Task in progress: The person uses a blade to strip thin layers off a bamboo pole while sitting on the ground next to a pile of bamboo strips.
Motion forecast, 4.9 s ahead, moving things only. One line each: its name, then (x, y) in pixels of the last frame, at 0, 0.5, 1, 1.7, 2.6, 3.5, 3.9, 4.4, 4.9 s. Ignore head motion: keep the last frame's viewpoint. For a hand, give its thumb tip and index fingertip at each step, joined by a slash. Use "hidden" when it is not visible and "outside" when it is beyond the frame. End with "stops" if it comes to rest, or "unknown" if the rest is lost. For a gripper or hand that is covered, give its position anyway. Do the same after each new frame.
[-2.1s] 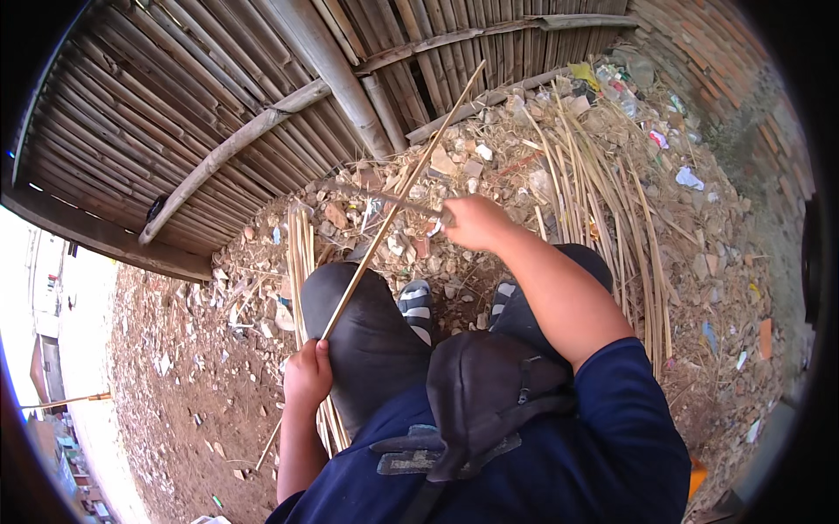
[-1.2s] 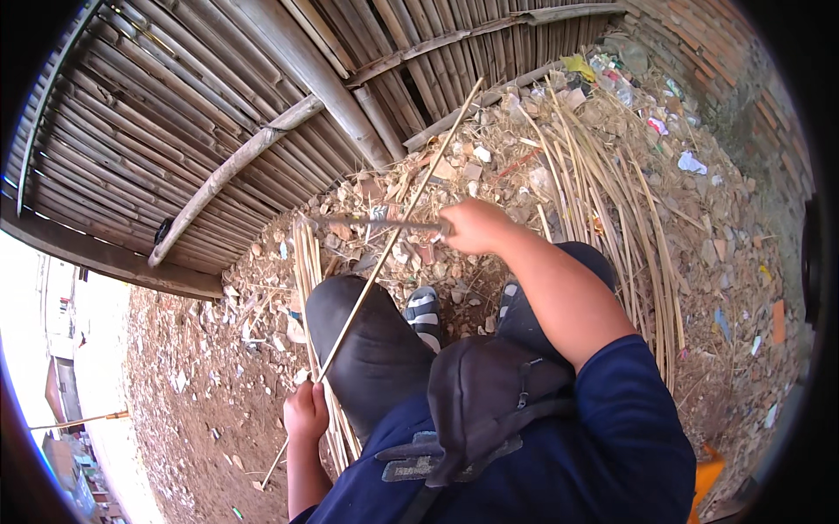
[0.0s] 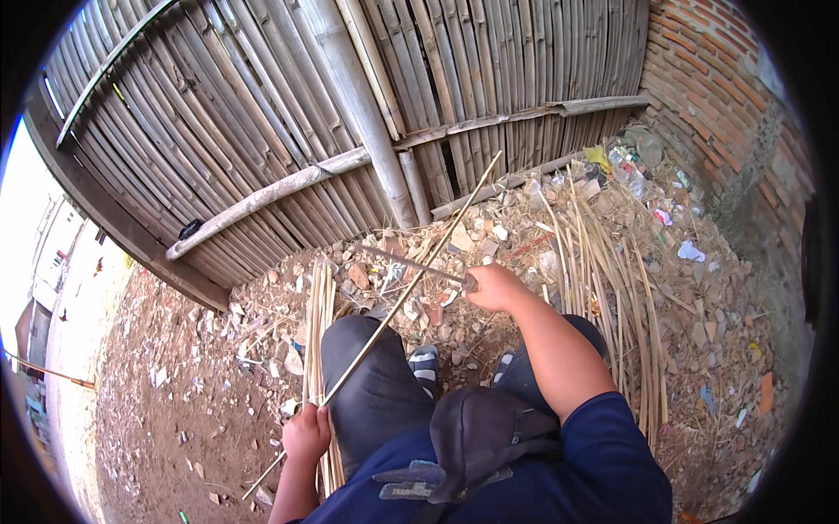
long thin bamboo strip: (384, 324) (374, 338) (383, 326) (382, 341) (389, 333) (387, 331) (389, 328) (390, 324) (388, 319)
long dark metal knife: (419, 266) (394, 319) (408, 287) (404, 301) (412, 277) (413, 270) stops
right hand: (466, 297)/(471, 286) (450, 328)/(451, 318) (462, 307)/(469, 296) (454, 318)/(459, 306) (460, 306)/(466, 293) (459, 302)/(465, 286) stops

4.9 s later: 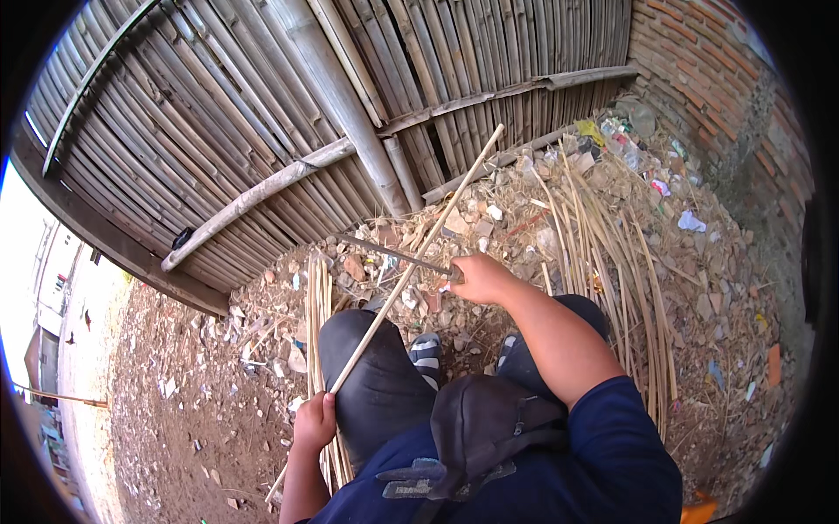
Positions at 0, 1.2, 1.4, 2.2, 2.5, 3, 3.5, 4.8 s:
long thin bamboo strip: (384, 310) (380, 316) (381, 320) (385, 330) (387, 330) (379, 344) (392, 322) (389, 315)
long dark metal knife: (401, 255) (391, 288) (418, 248) (435, 245) (392, 293) (392, 309) (397, 280) (441, 228)
left hand: (330, 394)/(328, 408) (328, 393)/(324, 407) (327, 390)/(324, 404) (319, 408)/(316, 420) (317, 410)/(315, 421) (317, 405)/(313, 406) (328, 404)/(323, 416) (328, 399)/(324, 413)
right hand: (451, 289)/(455, 272) (454, 297)/(452, 285) (470, 273)/(470, 263) (469, 278)/(473, 265) (459, 294)/(459, 284) (456, 307)/(452, 298) (467, 294)/(465, 280) (470, 260)/(476, 253)

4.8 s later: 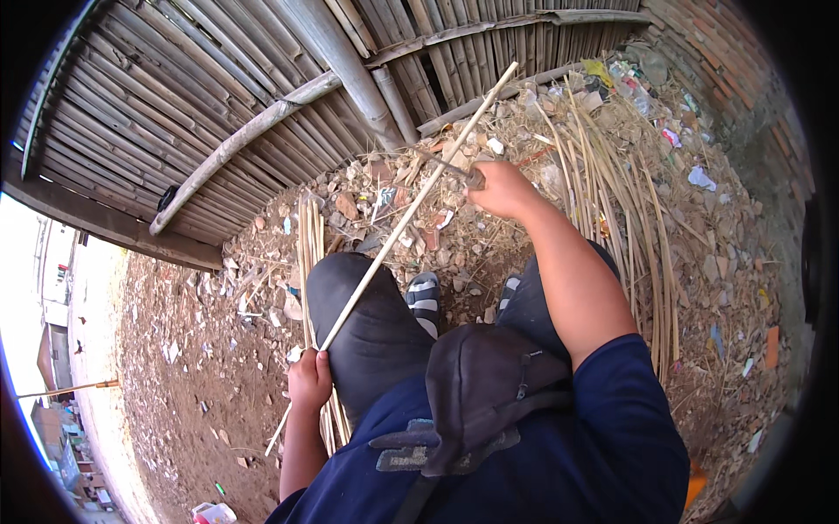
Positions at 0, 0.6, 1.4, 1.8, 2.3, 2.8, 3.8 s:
long thin bamboo strip: (381, 255) (378, 248) (378, 245) (379, 241) stops
long dark metal knife: (435, 160) (417, 176) (407, 175) (386, 201) stops
right hand: (468, 194)/(474, 187) (461, 208)/(465, 197) (463, 207)/(466, 192) (455, 227)/(454, 210) stops

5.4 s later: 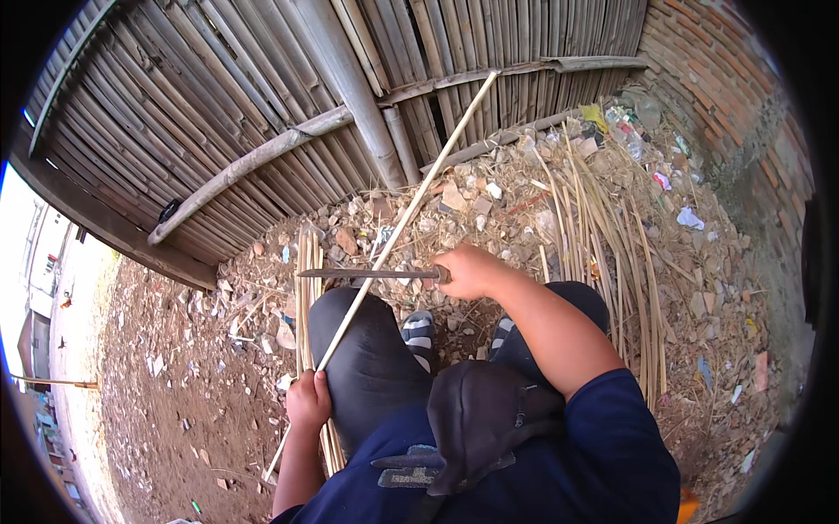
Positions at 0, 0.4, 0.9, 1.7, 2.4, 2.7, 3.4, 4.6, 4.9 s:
long thin bamboo strip: (372, 275) (372, 280) (373, 292) (369, 289) (372, 280) (372, 279) (372, 278) (373, 272) (373, 270)

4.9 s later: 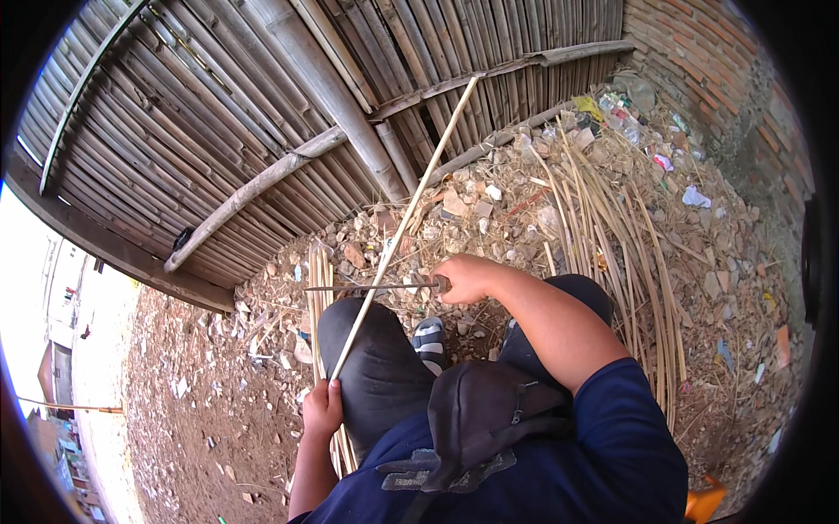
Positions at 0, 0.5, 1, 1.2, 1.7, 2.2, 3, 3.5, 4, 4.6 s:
long thin bamboo strip: (378, 280) (377, 281) (373, 288) (371, 298) (376, 295) (378, 313) (374, 310) (375, 317) (383, 325) (391, 312)
long dark metal knife: (379, 287) (380, 287) (399, 267) (389, 287) (389, 285) (389, 269) (383, 263) (388, 265) (409, 229) (379, 288)
right hand: (446, 299)/(442, 290) (445, 298)/(443, 289) (463, 279)/(459, 268) (457, 286)/(453, 275) (451, 287)/(451, 276) (448, 282)/(447, 271) (447, 281)/(442, 269) (448, 279)/(446, 266) (464, 259)/(462, 247) (448, 284)/(443, 275)

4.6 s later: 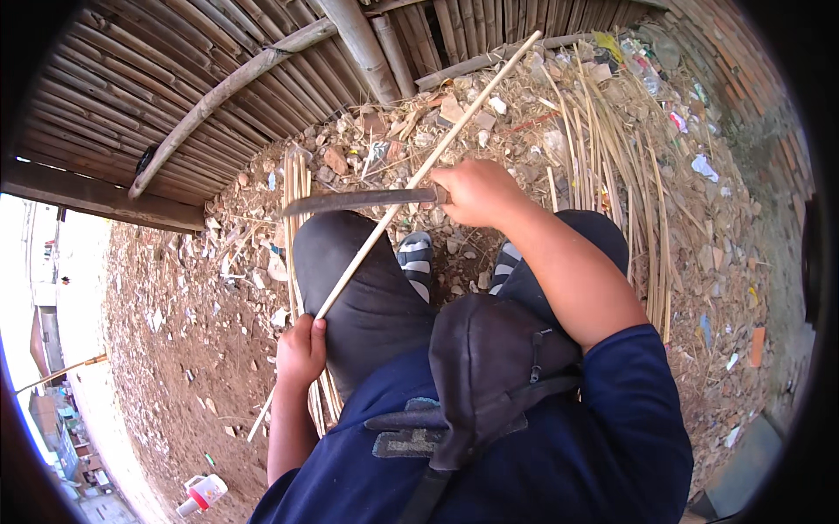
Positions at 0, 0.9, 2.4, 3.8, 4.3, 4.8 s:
long thin bamboo strip: (381, 227) (380, 223) (379, 222) (375, 215) (369, 210) (357, 209)
long dark metal knife: (370, 198) (379, 167) (430, 109) (390, 172) (381, 176) (392, 164)
right hand: (453, 199)/(446, 187) (455, 191)/(460, 184) (479, 162)/(482, 154) (465, 183)/(471, 172) (461, 190)/(466, 179) (470, 186)/(467, 171)

